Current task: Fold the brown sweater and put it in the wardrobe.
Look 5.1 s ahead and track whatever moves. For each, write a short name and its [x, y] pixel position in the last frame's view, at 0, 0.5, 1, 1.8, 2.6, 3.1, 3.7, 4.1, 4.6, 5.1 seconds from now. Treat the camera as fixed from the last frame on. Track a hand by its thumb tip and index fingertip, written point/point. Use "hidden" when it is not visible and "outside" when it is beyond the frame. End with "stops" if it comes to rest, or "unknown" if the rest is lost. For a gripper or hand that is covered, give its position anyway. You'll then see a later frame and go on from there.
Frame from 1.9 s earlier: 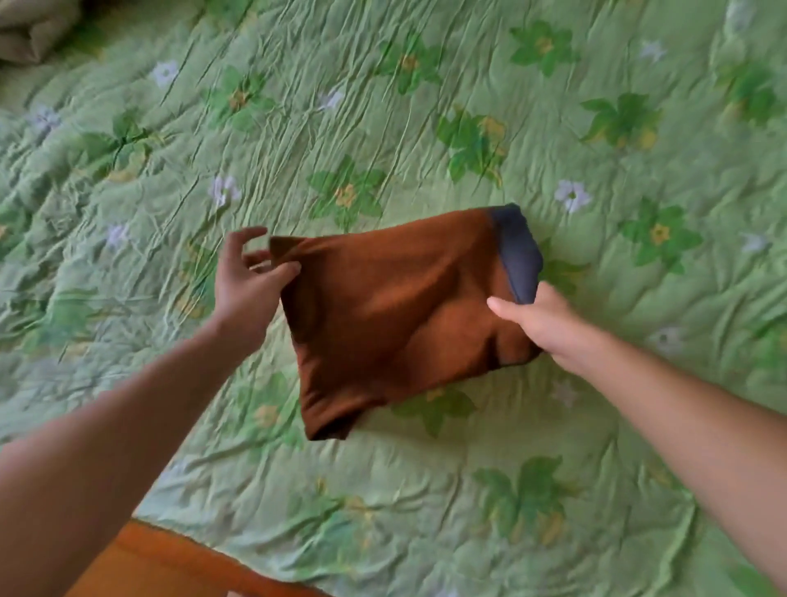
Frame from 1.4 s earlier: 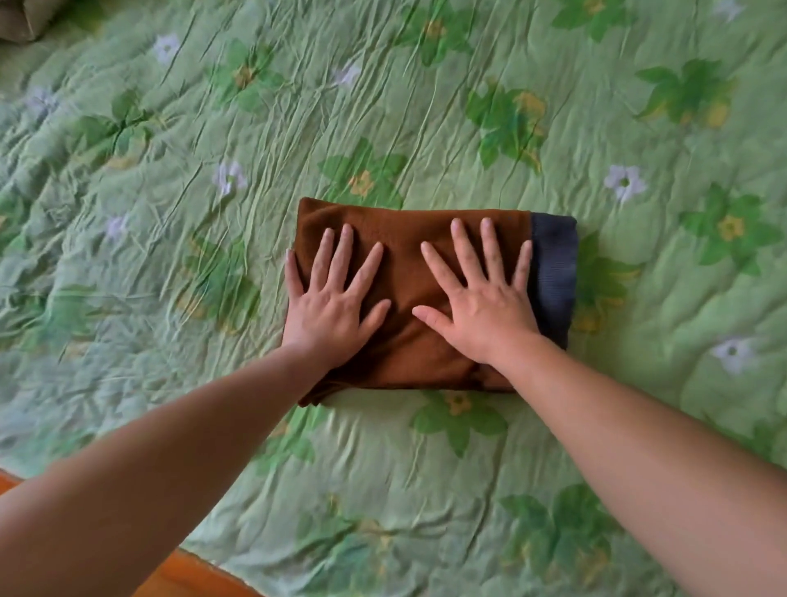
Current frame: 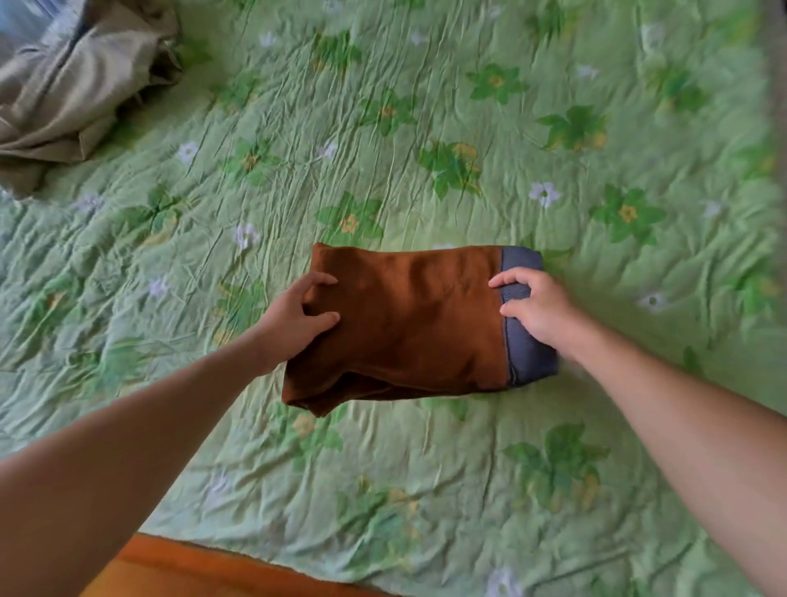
left hand: [337, 317]/[338, 283] [413, 430]/[506, 237] unknown

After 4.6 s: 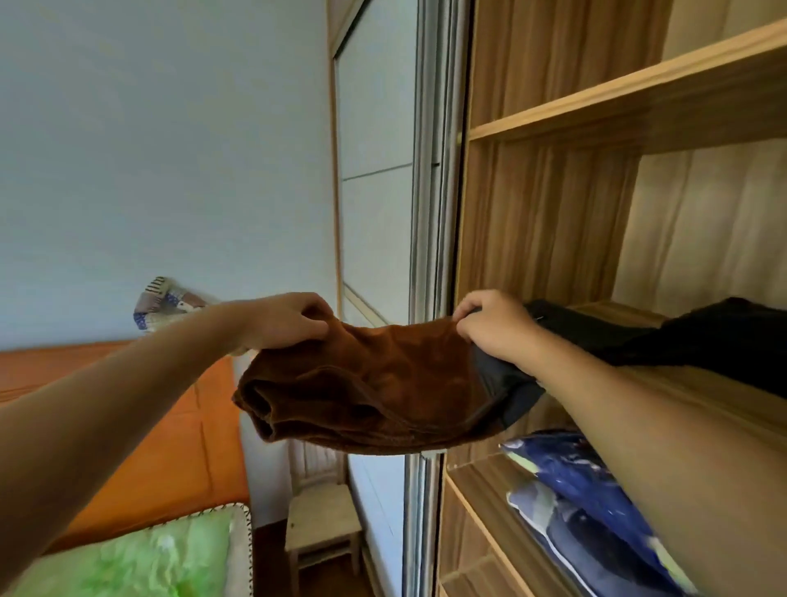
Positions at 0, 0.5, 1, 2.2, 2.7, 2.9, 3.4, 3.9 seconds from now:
brown sweater with grey hem: [384, 384] [541, 320] [681, 296] outside [786, 322] [786, 321] [702, 293] [702, 293]
left hand: [329, 328]/[336, 319] [487, 271]/[500, 263] [627, 254]/[646, 243] [776, 297]/[772, 300] [753, 315]/[748, 297] [756, 316]/[750, 297] [712, 313]/[728, 309] [688, 479]/[731, 488]
right hand: [464, 327]/[450, 325] [656, 280]/[638, 278] outside outside outside outside [756, 370]/outside outside

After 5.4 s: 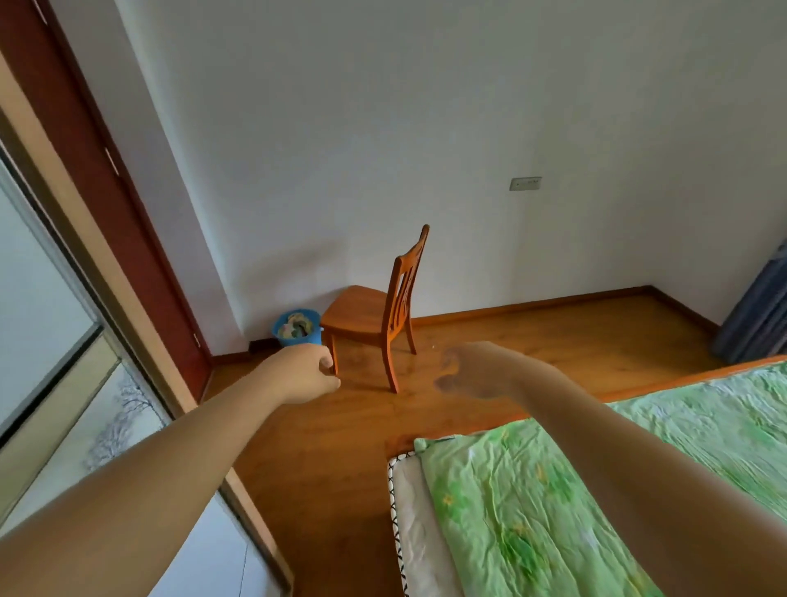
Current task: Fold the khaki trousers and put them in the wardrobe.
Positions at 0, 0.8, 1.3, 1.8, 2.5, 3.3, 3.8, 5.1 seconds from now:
left hand: [340, 379]/[334, 360] [402, 269]/[402, 263] [411, 243]/[418, 237] [450, 224]/[457, 222] [598, 210]/[606, 209] [755, 207]/[761, 210] outside outside
right hand: [433, 380]/[439, 363] [443, 272]/[453, 269] [446, 247]/[458, 247] [480, 236]/[493, 239] [624, 224]/[637, 230] [778, 220]/outside outside outside

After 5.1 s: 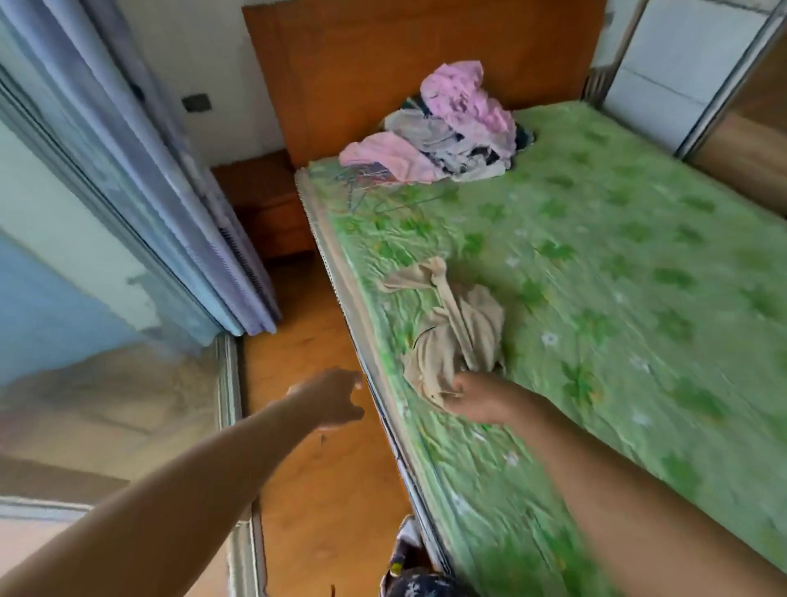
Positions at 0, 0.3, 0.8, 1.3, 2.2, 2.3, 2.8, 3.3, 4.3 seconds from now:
khaki trousers: [453, 332] [453, 332] [464, 335] [463, 334] [518, 240] [531, 242] [591, 255] [615, 203] [734, 136]
left hand: [363, 409]/[361, 381] [405, 356]/[410, 339] [406, 370]/[425, 364] [422, 356]/[432, 355] [619, 113]/[604, 136] [644, 107]/[624, 120] [712, 123]/[698, 115] outside outside
right hand: [442, 395]/[466, 397] [478, 371]/[491, 378] [455, 395]/[469, 396] [473, 378]/[476, 377] [648, 155]/[671, 141] [708, 127]/[696, 130] [756, 108]/[781, 87] [723, 249]/[737, 235] outside

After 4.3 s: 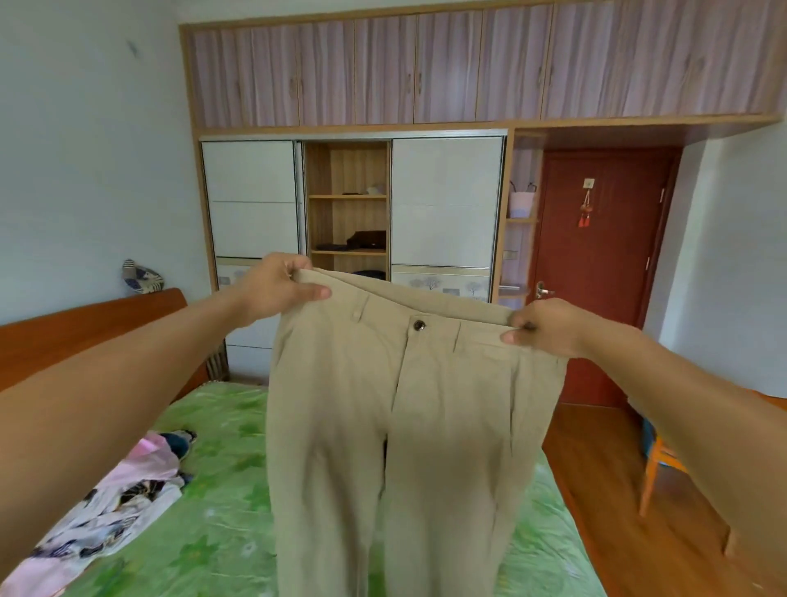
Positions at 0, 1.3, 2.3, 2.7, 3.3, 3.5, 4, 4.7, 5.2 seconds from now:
khaki trousers: [403, 425] [418, 427] [461, 469] [486, 436] [490, 447] [490, 461] [448, 440] [421, 426] [460, 424]
left hand: [330, 291]/[313, 292] [390, 283]/[395, 301] [426, 327]/[429, 307] [423, 278]/[423, 259] [486, 258]/[450, 196] [506, 338]/[488, 296] [465, 275]/[466, 266] [417, 257]/[415, 245] [441, 260]/[437, 251]
right hand: [501, 335]/[526, 346] [434, 294]/[441, 298] [542, 353]/[550, 353] [550, 309]/[536, 279] [528, 321]/[519, 301] [516, 324]/[509, 301] [545, 495]/[553, 499] [511, 417]/[503, 399] [514, 414]/[511, 395]

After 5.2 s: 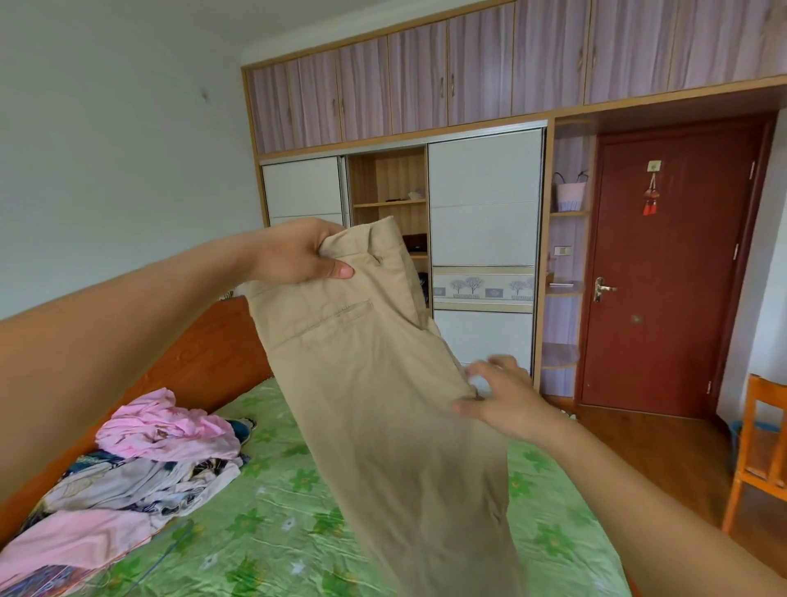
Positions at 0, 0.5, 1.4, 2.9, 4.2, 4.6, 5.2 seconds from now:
khaki trousers: [393, 412] [379, 419] [395, 429] [421, 453] outside outside outside
left hand: [359, 271]/[359, 263] [390, 299]/[398, 271] [353, 302]/[362, 271] [377, 355]/[379, 346] outside outside outside
right hand: [446, 406]/[452, 389] [421, 292]/[407, 298] [461, 321]/[465, 318] [463, 379]/[455, 365] outside outside outside

